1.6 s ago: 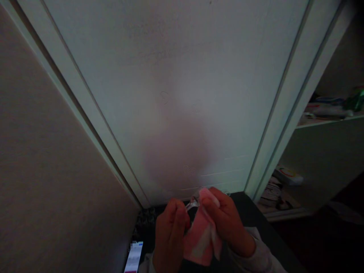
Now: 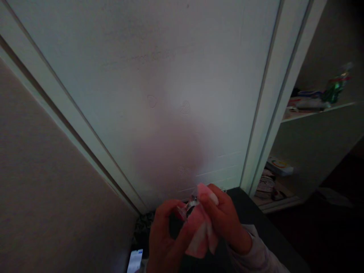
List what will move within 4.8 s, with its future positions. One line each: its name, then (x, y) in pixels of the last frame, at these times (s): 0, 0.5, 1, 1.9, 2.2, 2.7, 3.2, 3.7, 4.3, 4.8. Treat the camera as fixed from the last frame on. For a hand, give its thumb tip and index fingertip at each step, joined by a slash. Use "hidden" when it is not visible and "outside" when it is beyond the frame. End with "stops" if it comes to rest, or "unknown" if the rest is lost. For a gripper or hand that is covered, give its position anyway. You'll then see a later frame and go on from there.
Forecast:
pink and white striped cloth: (201, 223) (177, 236) (159, 240) (175, 238) (187, 231) (190, 229) (186, 231) (179, 225) (172, 228) (172, 229)
small clear stemmed glass: (191, 203) (168, 213) (150, 220) (165, 216) (179, 210) (178, 209) (172, 209) (169, 209) (164, 212) (166, 211)
left hand: (188, 221)/(182, 206) (156, 219)/(162, 216) (127, 227)/(144, 225) (148, 220)/(159, 224) (172, 230)/(168, 216) (168, 219)/(167, 208) (161, 215)/(162, 208) (164, 222)/(160, 208) (156, 219)/(156, 215) (154, 215)/(158, 223)
right hand: (199, 194)/(204, 207) (174, 212)/(181, 222) (158, 216)/(168, 226) (172, 219)/(177, 226) (187, 201)/(190, 213) (198, 208)/(186, 213) (182, 205)/(183, 216) (180, 197)/(182, 212) (174, 201)/(176, 214) (173, 205)/(178, 217)

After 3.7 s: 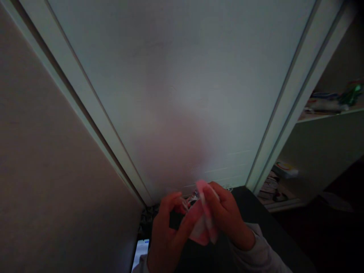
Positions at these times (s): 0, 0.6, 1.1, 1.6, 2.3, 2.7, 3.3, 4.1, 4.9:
pink and white striped cloth: (203, 215) (196, 217) (196, 218) (205, 219) (210, 216) (211, 216) (203, 206) (201, 201) (200, 196)
left hand: (189, 211)/(183, 198) (179, 208)/(177, 204) (177, 204)/(180, 212) (184, 207)/(181, 196) (186, 198)/(192, 216) (192, 206)/(189, 196) (181, 205)/(174, 194) (186, 215)/(183, 206) (186, 205)/(186, 198)
right hand: (204, 188)/(203, 203) (197, 192)/(198, 205) (197, 195)/(200, 207) (202, 195)/(203, 202) (205, 195)/(206, 202) (211, 184)/(207, 197) (212, 174)/(201, 180) (207, 173)/(199, 177) (212, 173)/(203, 179)

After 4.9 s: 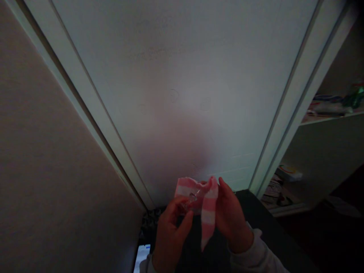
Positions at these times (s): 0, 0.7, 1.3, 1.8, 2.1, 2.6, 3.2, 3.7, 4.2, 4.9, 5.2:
pink and white striped cloth: (204, 201) (202, 202) (201, 202) (202, 203) (202, 203) (194, 214) (199, 225) (205, 227) (207, 226) (201, 238) (203, 230)
small clear stemmed glass: (195, 199) (200, 200) (207, 201) (205, 198) (208, 195) (194, 208) (200, 219) (200, 222) stops
left hand: (190, 210)/(189, 203) (205, 223)/(207, 214) (214, 216)/(215, 217) (200, 214)/(203, 214) (197, 214)/(202, 210) (191, 218)/(185, 202) (200, 233)/(192, 211) (204, 234)/(195, 228) (203, 229)/(199, 233) (194, 224)/(193, 227) (197, 230)/(192, 211)
right hand: (216, 178)/(207, 184) (218, 189)/(199, 191) (207, 201)/(204, 205) (211, 201)/(202, 198) (208, 200)/(200, 192) (195, 215)/(188, 203) (205, 229)/(199, 213) (204, 233)/(200, 218) (206, 232)/(192, 213) (202, 235)/(193, 216) (201, 241)/(193, 218)

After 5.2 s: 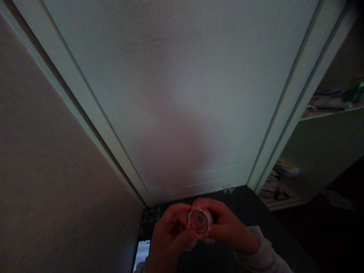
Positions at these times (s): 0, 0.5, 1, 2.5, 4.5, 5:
pink and white striped cloth: (201, 229) (202, 216) (204, 220) (199, 232) (204, 219) (204, 209)
small clear stemmed glass: (199, 221) (195, 219) (194, 227) (200, 216) hidden hidden
left hand: (195, 230)/(190, 210) (194, 220)/(195, 212) (192, 218)/(194, 220) (194, 223)/(191, 219) (187, 207)/(186, 204) (193, 212)/(196, 204)
right hand: (199, 240)/(191, 217) (196, 230)/(190, 207) (196, 236)/(190, 215) (207, 225)/(191, 206) unknown

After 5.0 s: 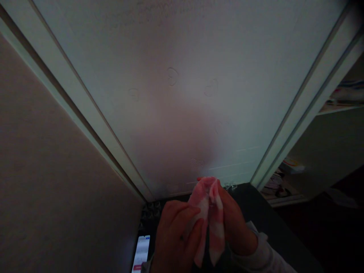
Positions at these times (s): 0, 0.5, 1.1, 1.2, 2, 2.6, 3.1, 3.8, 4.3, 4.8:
pink and white striped cloth: (208, 216) (205, 212) (201, 215) (201, 216) (193, 229) (197, 223) (196, 222) (193, 235) (197, 238) (195, 241)
small clear stemmed glass: hidden hidden (195, 197) (191, 197) (183, 199) (181, 203) (184, 202) (184, 201) (185, 204) (180, 203)
left hand: (196, 220)/(200, 212) (197, 211)/(199, 190) (195, 215)/(189, 192) (194, 216)/(186, 193) (187, 220)/(170, 195) (185, 223)/(165, 194) (183, 216)/(169, 193) (185, 218)/(171, 193) (177, 215)/(173, 198) (182, 209)/(166, 193)
right hand: (214, 181)/(199, 182) (202, 189)/(192, 193) (201, 199)/(202, 202) (203, 211)/(203, 206) (202, 219)/(200, 215) (202, 209)/(201, 206) (205, 209)/(201, 205) (199, 219)/(195, 202) (199, 216)/(197, 213) (195, 218)/(194, 218)

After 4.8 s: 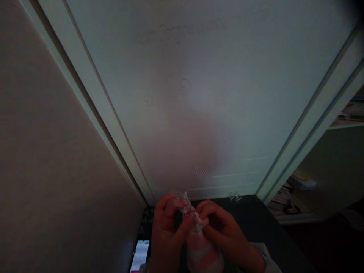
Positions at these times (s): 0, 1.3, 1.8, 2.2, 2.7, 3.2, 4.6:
pink and white striped cloth: (201, 246) (207, 223) (199, 225) (190, 231) (205, 229) (204, 220) hidden
small clear stemmed glass: (187, 207) (185, 203) (184, 202) (185, 203) (181, 202) (192, 210) hidden
left hand: (189, 214)/(173, 196) (188, 210)/(181, 197) (186, 210)/(179, 197) (187, 210)/(183, 199) (182, 205)/(180, 196) (198, 215)/(197, 202) unknown
right hand: (201, 224)/(200, 223) (215, 209)/(214, 195) (205, 208)/(204, 190) (202, 213)/(196, 211) (204, 199)/(202, 206) (212, 199)/(204, 201) unknown

